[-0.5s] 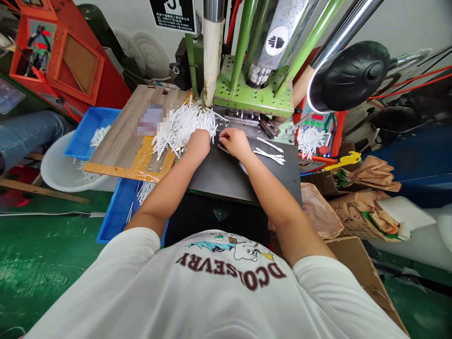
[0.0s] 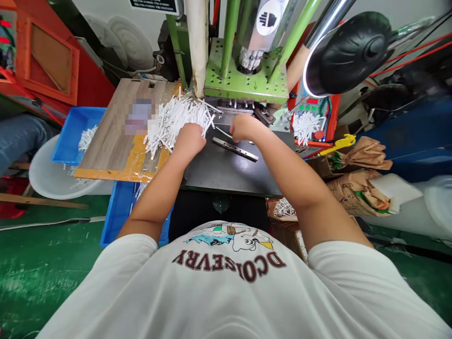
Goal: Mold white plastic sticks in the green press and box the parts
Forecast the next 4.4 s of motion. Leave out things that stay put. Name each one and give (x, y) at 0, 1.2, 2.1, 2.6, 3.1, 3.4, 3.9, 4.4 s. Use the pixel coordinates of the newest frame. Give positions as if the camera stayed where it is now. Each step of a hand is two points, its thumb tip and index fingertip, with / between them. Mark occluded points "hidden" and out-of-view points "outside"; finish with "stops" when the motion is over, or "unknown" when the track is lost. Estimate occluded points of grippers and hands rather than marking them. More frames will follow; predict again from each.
slotted metal fixture bar: (235, 149) (224, 157) (233, 163) (233, 164) (229, 165) stops
white plastic stick: (225, 133) (239, 164) (245, 160) hidden hidden hidden hidden hidden
white plastic stick: hidden (207, 134) (231, 159) (234, 155) (229, 160) stops
white plastic stick: hidden hidden hidden hidden (211, 118) (226, 120) (257, 155) (250, 167)
left hand: (204, 139)/(205, 137) (217, 139)/(213, 137) (224, 161)/(232, 161) (224, 160)/(230, 161) (209, 149)/(221, 143) (210, 108)/(214, 106) (205, 121)/(208, 123) (165, 143)/(168, 138)
right hand: (225, 131)/(230, 133) (235, 159)/(231, 158) (241, 162)/(236, 162) (239, 163)/(234, 165) (217, 122)/(213, 120) (233, 134)/(230, 132) (245, 162)/(246, 160) (246, 166)/(243, 166)

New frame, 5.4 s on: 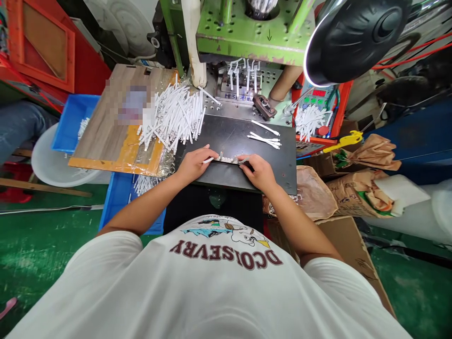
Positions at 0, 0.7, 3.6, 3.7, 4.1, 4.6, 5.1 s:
slotted metal fixture bar: hidden hidden (240, 70) (240, 70) (240, 68) (245, 72) (237, 144)
bunch of molded white sticks: (243, 75) (243, 75) (254, 118) (264, 127) (261, 134) stops
left hand: (212, 158)/(217, 161) (205, 104)/(214, 99) (245, 123)/(242, 129) (255, 131)/(252, 131) (246, 93)/(250, 90) (240, 74)/(237, 76) (227, 141)/(230, 143)
right hand: (240, 165)/(236, 161) (253, 157)/(245, 143) unknown

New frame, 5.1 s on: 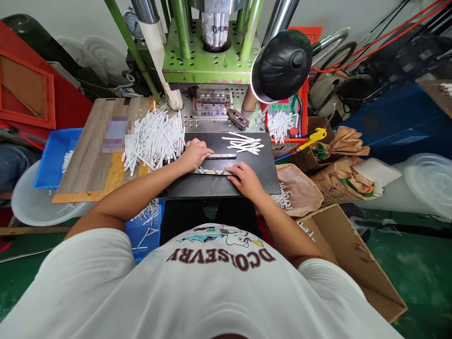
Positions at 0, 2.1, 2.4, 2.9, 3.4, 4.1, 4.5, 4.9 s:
slotted metal fixture bar: (215, 172) (213, 94) (212, 96) (214, 94) (212, 96) (212, 96) (212, 96) hidden
right hand: (227, 177)/(222, 171) (224, 93)/(229, 97) (220, 95)/(228, 98) (228, 94)/(227, 94) (273, 194)/(270, 185) (253, 196)/(260, 191) stops

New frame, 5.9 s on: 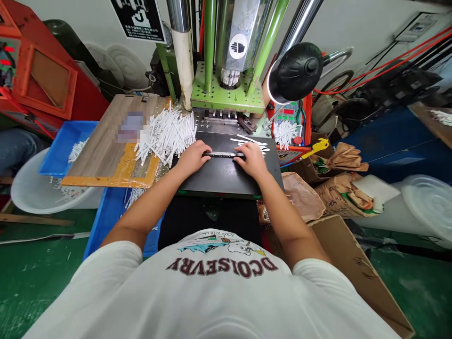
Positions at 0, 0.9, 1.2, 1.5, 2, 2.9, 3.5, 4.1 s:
slotted metal fixture bar: (223, 154) (218, 167) (218, 167) (218, 167) (218, 166) (217, 168) (217, 168) (225, 166)
white plastic stick: hidden (196, 130) (199, 136) (230, 146) (227, 166) hidden hidden hidden
white plastic stick: hidden hidden hidden hidden hidden hidden (196, 135) (266, 157)
left hand: (207, 157)/(211, 153) (166, 159)/(173, 152) (182, 152)/(186, 152) (189, 140)/(186, 141) (209, 158)/(208, 157) (175, 163)/(176, 153) (172, 162)/(176, 156) (209, 164)/(211, 165)
right hand: (238, 157)/(236, 153) (197, 138)/(194, 136) (204, 144)/(201, 141) (226, 153)/(222, 152) (230, 167)/(224, 169) (206, 174)/(201, 172) (189, 154)/(187, 146) (251, 159)/(257, 157)

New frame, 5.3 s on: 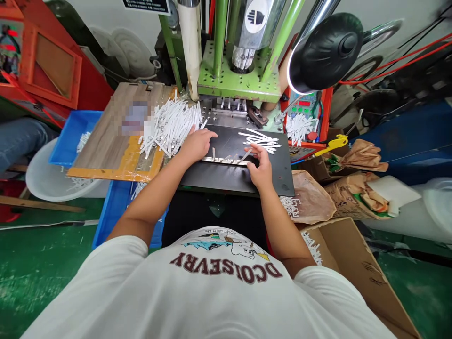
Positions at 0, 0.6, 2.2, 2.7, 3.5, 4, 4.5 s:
bunch of molded white sticks: (233, 105) (233, 105) (227, 93) (229, 96) (228, 94) stops
left hand: (206, 143)/(217, 139) (206, 128)/(209, 116) (212, 116)/(220, 108) (213, 117)/(220, 108) (214, 118)/(223, 110) (214, 118)/(222, 110) (219, 102)/(221, 88)
right hand: (248, 165)/(249, 147) (247, 162)/(249, 146) (236, 80)/(238, 77) (239, 81)/(240, 77) (241, 84)/(242, 82) unknown

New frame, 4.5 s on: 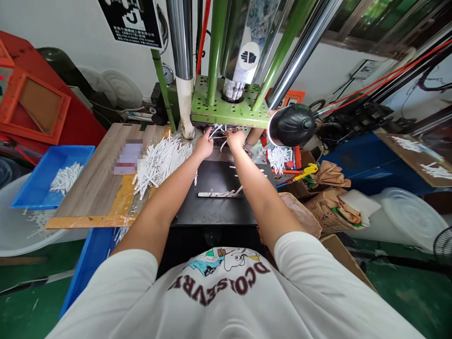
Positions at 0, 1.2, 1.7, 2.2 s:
bunch of molded white sticks: (219, 134) (231, 163) (248, 160) (246, 172)
left hand: (211, 141)/(212, 129) (233, 173)/(233, 164) (245, 171)/(244, 171) (241, 159)/(240, 151)
right hand: (225, 132)/(226, 136) (238, 161)/(238, 163) (259, 152)/(260, 156) (286, 206)/(285, 212)

